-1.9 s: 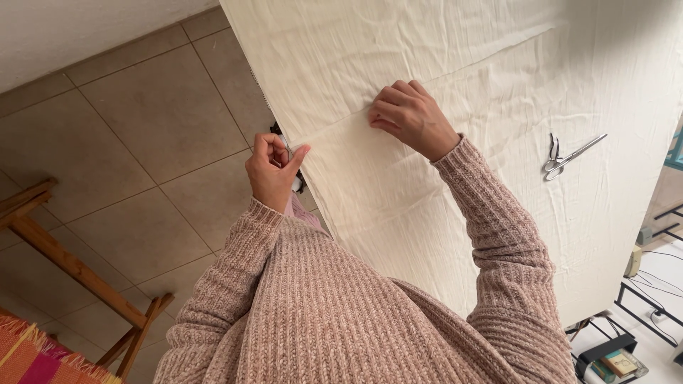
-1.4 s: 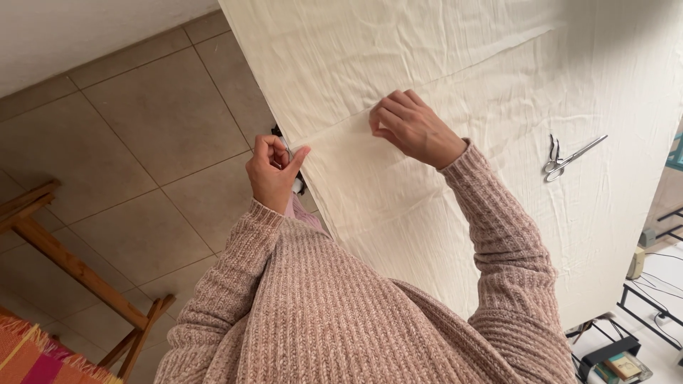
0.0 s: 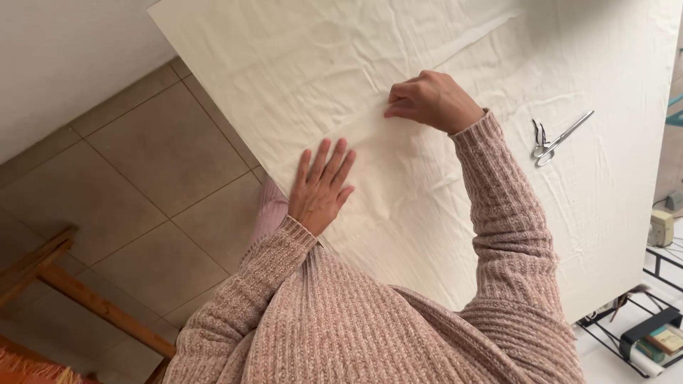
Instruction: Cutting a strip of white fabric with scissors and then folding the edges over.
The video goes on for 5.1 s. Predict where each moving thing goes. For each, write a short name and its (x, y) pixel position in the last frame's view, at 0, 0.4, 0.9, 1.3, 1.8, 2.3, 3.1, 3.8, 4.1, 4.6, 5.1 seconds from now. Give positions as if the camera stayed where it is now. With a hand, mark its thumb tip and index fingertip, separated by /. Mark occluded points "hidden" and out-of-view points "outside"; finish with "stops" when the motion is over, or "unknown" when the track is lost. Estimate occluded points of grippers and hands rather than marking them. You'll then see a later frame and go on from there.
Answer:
white fabric strip: (416, 144) (410, 147) (410, 144) (405, 147) (411, 135) (413, 130) (407, 132) (396, 131) stops
left hand: (355, 185)/(351, 150) (366, 181)/(364, 147) (394, 162)/(393, 122) (399, 162)/(396, 122) (428, 136)/(432, 93) (427, 136)/(434, 93) (423, 137)/(433, 96) (481, 33)/(527, 24) (499, 42)/(529, 19) (502, 56)/(528, 18) (499, 55)/(526, 20)
right hand: (388, 111)/(397, 105) (389, 104)/(401, 100) (431, 93)/(434, 83) (439, 80)/(447, 70) (482, 73)/(486, 52) (506, 41)/(513, 30) (514, 30)/(525, 27) (516, 65)/(525, 54) (529, 102)/(529, 106) (533, 113)/(555, 107) (489, 110)/(526, 103)

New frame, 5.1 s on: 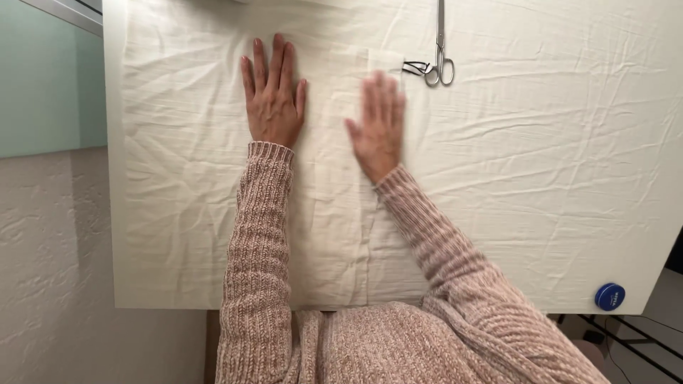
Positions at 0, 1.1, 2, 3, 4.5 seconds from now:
silver scissors: (441, 47) hidden hidden hidden (451, 68)
left hand: (307, 78)/(289, 42) (294, 200)/(299, 170) (274, 230)/(280, 209) (276, 245)/(281, 226) (386, 185)/(383, 148)
right hand: (345, 119)/(364, 82) (326, 239)/(313, 229) (351, 254)/(345, 250) (357, 305)/(347, 296) (443, 39)/(442, 46)

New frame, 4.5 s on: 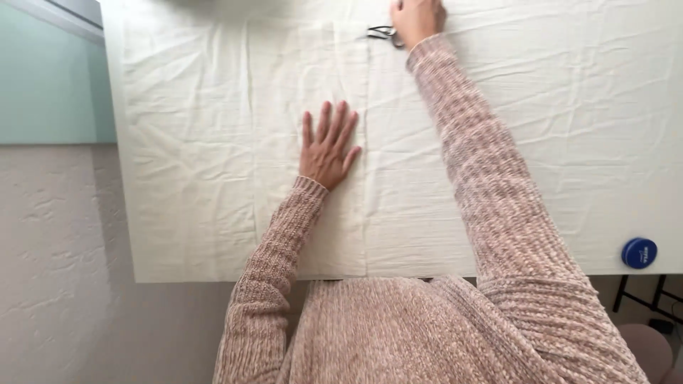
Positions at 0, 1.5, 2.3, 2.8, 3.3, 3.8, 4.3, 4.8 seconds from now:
silver scissors: (411, 21) (429, 282) (375, 324) (369, 318) (372, 311) (369, 301) (369, 300) (369, 291)
left hand: (363, 143)/(354, 108) (394, 164)/(390, 121) (336, 291)/(329, 261) (320, 283)/(305, 253) (359, 296)/(355, 266) stops
right hand: outside/(404, 6) (427, 275)/(416, 278) (365, 336)/(368, 324) (356, 328)/(359, 319) (358, 323)/(362, 316) (356, 314)/(359, 314) (356, 313)/(360, 316) (356, 305)/(359, 311)

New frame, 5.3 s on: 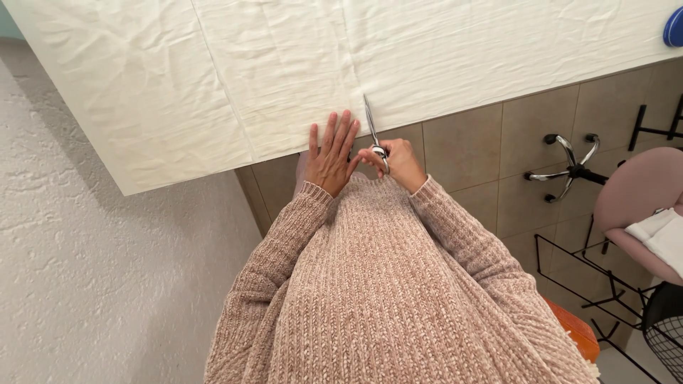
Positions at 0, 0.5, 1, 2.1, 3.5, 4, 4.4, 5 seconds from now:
silver scissors: (375, 135) (371, 122) (368, 111) (360, 84) (353, 46) (351, 29) (348, 13) outside
left hand: (362, 151)/(356, 119) (362, 151)/(357, 120) (362, 155)/(355, 121) (358, 146)/(357, 121) (349, 142)/(351, 124) (348, 140)/(351, 123) (348, 140)/(349, 124) (343, 121)/(351, 114)
right hand: (362, 153)/(368, 162) (359, 140)/(368, 152) (356, 131)/(366, 143) (346, 107)/(360, 120) (335, 70)/(345, 82) (334, 50)/(344, 64) (329, 33)/(339, 51) (327, 20)/(338, 40)

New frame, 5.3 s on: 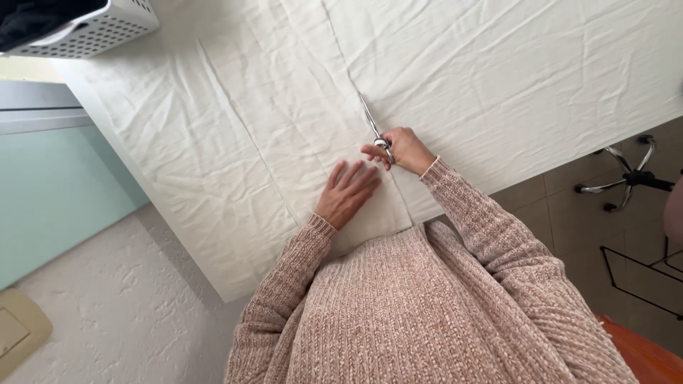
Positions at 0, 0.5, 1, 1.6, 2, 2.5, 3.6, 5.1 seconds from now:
silver scissors: (375, 129) (371, 121) (367, 112) (360, 99) (356, 88) (350, 74) (341, 47) (325, 9)
left hand: (373, 190)/(380, 176) (372, 190)/(378, 180) (371, 189)/(377, 179) (370, 187)/(376, 178) (369, 187)/(376, 178) (368, 186)/(375, 177) (367, 185)/(374, 176) (361, 197)/(377, 178)
right hand: (364, 152)/(374, 158) (359, 145)/(369, 152) (353, 135)/(364, 141) (344, 121)/(356, 130) (340, 112)/(353, 121) (335, 97)/(348, 108) (325, 71)/(340, 85) (308, 28)/(328, 49)

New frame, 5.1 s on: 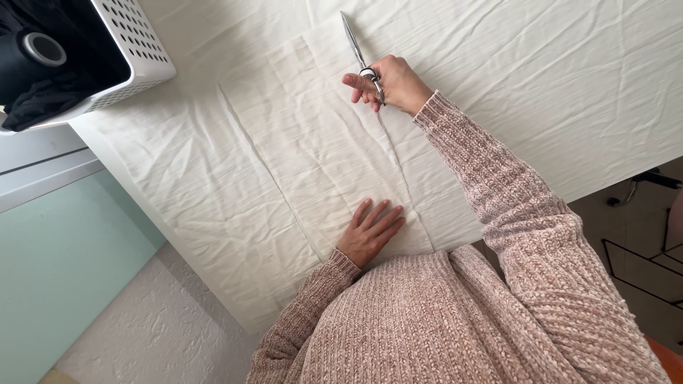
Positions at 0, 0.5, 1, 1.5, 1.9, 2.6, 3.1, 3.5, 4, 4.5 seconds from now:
silver scissors: (362, 61) (364, 60) outside outside stops
white fabric strip: (320, 147) (320, 147) (331, 159) (345, 178) (436, 269) (640, 134) (494, 131) (472, 128) (476, 114) (465, 112)
left hand: (388, 233)/(405, 217) (389, 236)/(405, 220) (290, 76)/(273, 42) (315, 107)/(313, 115) (395, 362)/(434, 289) (499, 267)/(495, 265) (490, 241)/(480, 232) (516, 236)/(498, 228) (535, 232)/(517, 225) (519, 220)/(495, 212)
right hand: (343, 82)/(361, 96) (347, 84)/(365, 98) outside (351, 130)/(336, 48) (481, 278)/(496, 231) outside outside (447, 7)/outside outside outside

